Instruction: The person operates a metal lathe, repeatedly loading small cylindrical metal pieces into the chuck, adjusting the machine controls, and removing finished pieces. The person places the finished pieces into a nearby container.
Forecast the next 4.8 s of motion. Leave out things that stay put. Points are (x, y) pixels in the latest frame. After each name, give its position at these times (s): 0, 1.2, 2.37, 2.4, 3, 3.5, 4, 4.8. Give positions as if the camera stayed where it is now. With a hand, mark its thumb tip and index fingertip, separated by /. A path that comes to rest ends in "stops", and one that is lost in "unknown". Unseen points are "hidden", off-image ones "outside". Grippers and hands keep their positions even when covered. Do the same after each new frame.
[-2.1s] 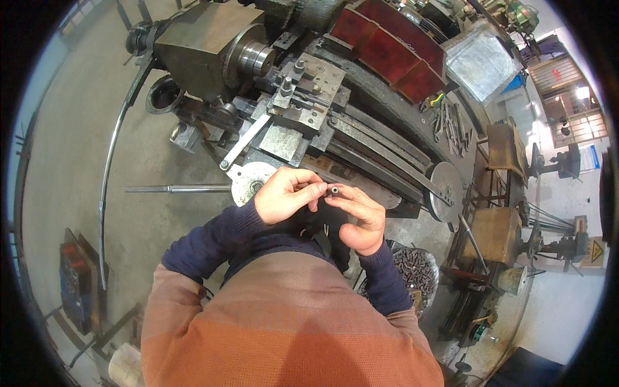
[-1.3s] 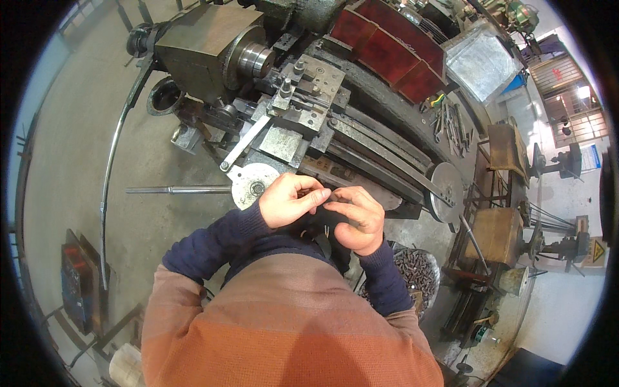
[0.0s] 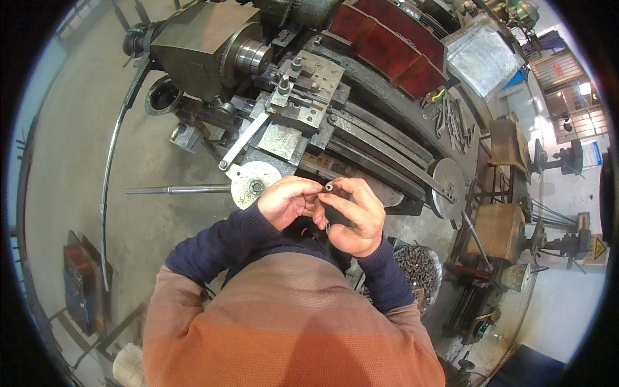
small hollow metal cylinder: (329, 188) (310, 178) (273, 72) (273, 72) (275, 73) hidden hidden hidden
long steel chuck lever: (113, 145) (113, 145) (118, 126) (118, 126) (93, 140) (90, 134) stops
steel carriage lever with grey disc: (476, 239) (476, 239) (476, 239) (476, 239) (476, 239) (476, 239) (476, 239) (460, 247)
left hand: (314, 183)/(321, 203) (307, 175)/(309, 179) (115, 204)/(107, 201) (115, 204)/(107, 201) (76, 187)/(74, 184) (128, 132)/(129, 124) (168, 138)/(170, 131) (129, 194)/(133, 194)
right hand: (336, 222)/(328, 194) (323, 213)/(313, 186) (283, 71)/(276, 69) (283, 72)/(276, 69) (283, 71)/(278, 69) (303, 69)/(294, 58) (451, 191)/(449, 180) (456, 251)/(460, 253)

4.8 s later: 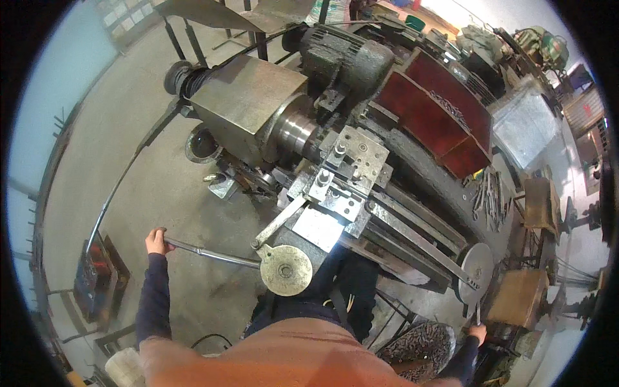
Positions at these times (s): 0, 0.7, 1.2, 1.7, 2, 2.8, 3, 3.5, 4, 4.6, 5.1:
small hollow metal cylinder: hidden hidden hidden hidden hidden (310, 143) (302, 142) (310, 133) (280, 193) (227, 99) hidden
long steel chuck lever: (124, 174) (124, 174) (124, 174) (124, 174) (124, 174) (124, 169) (124, 186) (145, 182) (142, 198) stops
steel carriage lever with grey disc: (478, 319) (461, 323) (472, 317) (493, 314) stops
left hand: (157, 233)/(161, 232) (156, 226)/(161, 224) (157, 222)/(159, 223) (211, 183)/(206, 181) (226, 185)/(222, 189) (139, 150)/(136, 140) (111, 205)/(113, 212) (149, 226)/(140, 221) (278, 200)/(287, 182) (233, 98)/(227, 93) (229, 95)/(221, 80)
right hand: (473, 323)/(477, 324) (450, 337)/(454, 338) (468, 327)/(472, 328) (479, 318)/(492, 314) (485, 317)/(490, 315) (318, 144)/(318, 140) (315, 141)/(319, 137) (322, 139)/(316, 131) (328, 200)/(299, 196) (424, 245)/(412, 214) (479, 300)/(477, 279)

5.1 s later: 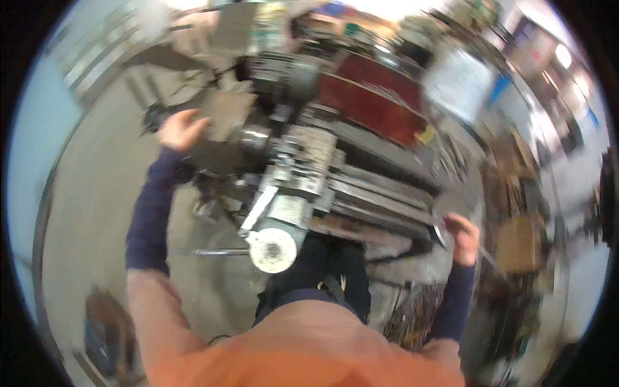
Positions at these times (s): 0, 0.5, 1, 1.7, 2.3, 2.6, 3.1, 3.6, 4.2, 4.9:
small hollow metal cylinder: hidden hidden (434, 332) (433, 302) (349, 252) (342, 251) (340, 254) (337, 258) (322, 248) (276, 158)
left hand: (201, 121)/(193, 112) (159, 154)/(159, 141) (207, 170)/(214, 158) (228, 200)/(234, 190) (340, 262)/(349, 249) (328, 256)/(338, 246) (325, 265)/(330, 259) (329, 264)/(338, 254) (314, 255)/(319, 245) (152, 214)/(152, 202)
right hand: (458, 232)/(450, 217) (455, 322)/(456, 317) (429, 337)/(435, 331) (432, 317)/(432, 302) (361, 276)/(347, 261) (354, 276)/(342, 266) (350, 277)/(334, 268) (351, 280)/(336, 268) (340, 271)/(320, 258) (296, 164)/(280, 155)

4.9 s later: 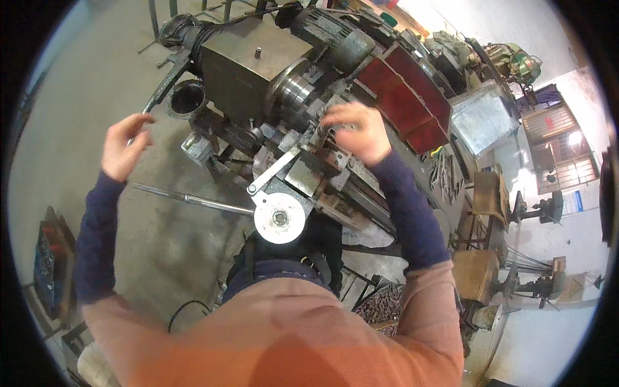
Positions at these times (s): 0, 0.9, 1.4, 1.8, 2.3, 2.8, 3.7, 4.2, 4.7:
small hollow metal cylinder: (324, 124) (311, 110) hidden hidden hidden hidden hidden hidden hidden
long steel chuck lever: (147, 111) (113, 125) (114, 113) stops
steel cross-slide lever with brass disc: (192, 199) (192, 199) (192, 199) (192, 199) (191, 201) (183, 210) (190, 205) (214, 168) (215, 164)
steel carriage lever with grey disc: (456, 283) (456, 283) (456, 283) (456, 283) (450, 282) (429, 292) (433, 289) (431, 289) (421, 294)
left hand: (148, 139)/(153, 124) (86, 175)/(87, 168) (129, 114)/(133, 104) (185, 145)/(187, 139) (136, 174)/(135, 171) (126, 196)/(125, 196) (138, 183)/(140, 185) (185, 128)/(185, 133) (186, 127)/(186, 129)
right hand: (343, 139)/(329, 124) (320, 112)/(313, 108) (346, 115)/(339, 101) (440, 240)/(438, 230) (445, 281)/(450, 275) (424, 305)/(427, 306) (428, 301)/(432, 303) (425, 301)/(428, 305) (414, 308)/(418, 312)

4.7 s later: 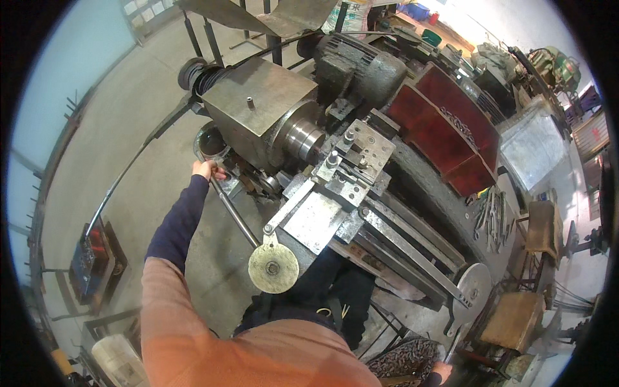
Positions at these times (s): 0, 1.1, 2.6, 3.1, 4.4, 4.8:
small hollow metal cylinder: (251, 103) (251, 103) (251, 103) (240, 90) (317, 180) (317, 147)
long steel chuck lever: (126, 171) (126, 171) (162, 161) (141, 182) (141, 182) (154, 168)
steel carriage lever with grey disc: (451, 350) (485, 349) stops
left hand: (214, 164)/(214, 167) (229, 182)/(222, 181) (151, 202)/(143, 211) (243, 100)/(239, 84) (243, 188)/(254, 171) (147, 218)/(142, 199)
right hand: (442, 363)/(445, 367) (458, 347)/(468, 342) (356, 148)/(363, 140) (422, 182)/(419, 153) (328, 195)/(319, 181) (326, 155)/(321, 150)

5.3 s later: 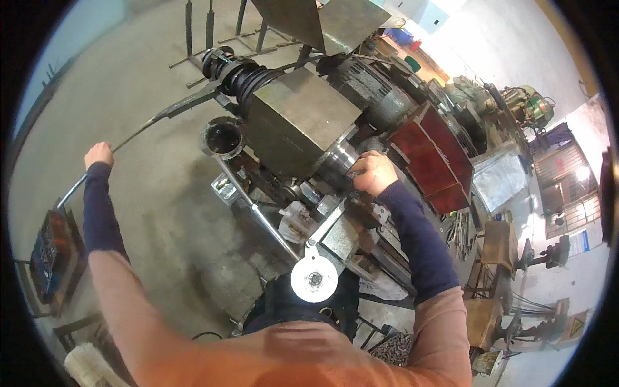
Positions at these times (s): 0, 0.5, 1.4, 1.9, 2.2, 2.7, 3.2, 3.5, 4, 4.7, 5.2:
small hollow metal cylinder: (349, 172) hidden hidden hidden hidden hidden hidden hidden (351, 170) (357, 166) (368, 246)
long steel chuck lever: (135, 134) (147, 152) (147, 152) (147, 152) (147, 152) (147, 152) (147, 152) (147, 152) (147, 138) (181, 168) (201, 197)
steel cross-slide lever with brass disc: (255, 208) (255, 208) (271, 216) (273, 215) (262, 217) (262, 206) (257, 207) stops
steel carriage lever with grey disc: (462, 338) (462, 338) (445, 335) (432, 342) (434, 339) (459, 333) (467, 337) stops
left hand: (106, 157)/(107, 154) (207, 185)/(201, 178) (218, 160)/(214, 163) (220, 170)/(217, 164) (213, 167)/(212, 166) (210, 161)/(206, 165) (216, 181)/(208, 179) (221, 187)/(215, 183) (143, 134)/(141, 127) (167, 203)/(152, 197) (374, 246)/(364, 250)
right hand: (358, 181)/(350, 172) (416, 235)/(418, 215) (439, 345)/(442, 346) (420, 359)/(423, 362) (424, 356)/(426, 359) (446, 334)/(457, 332) (427, 338)/(431, 334) (452, 308)/(455, 300) (361, 183)/(359, 169) (365, 184)/(361, 169) (375, 277)/(374, 258)

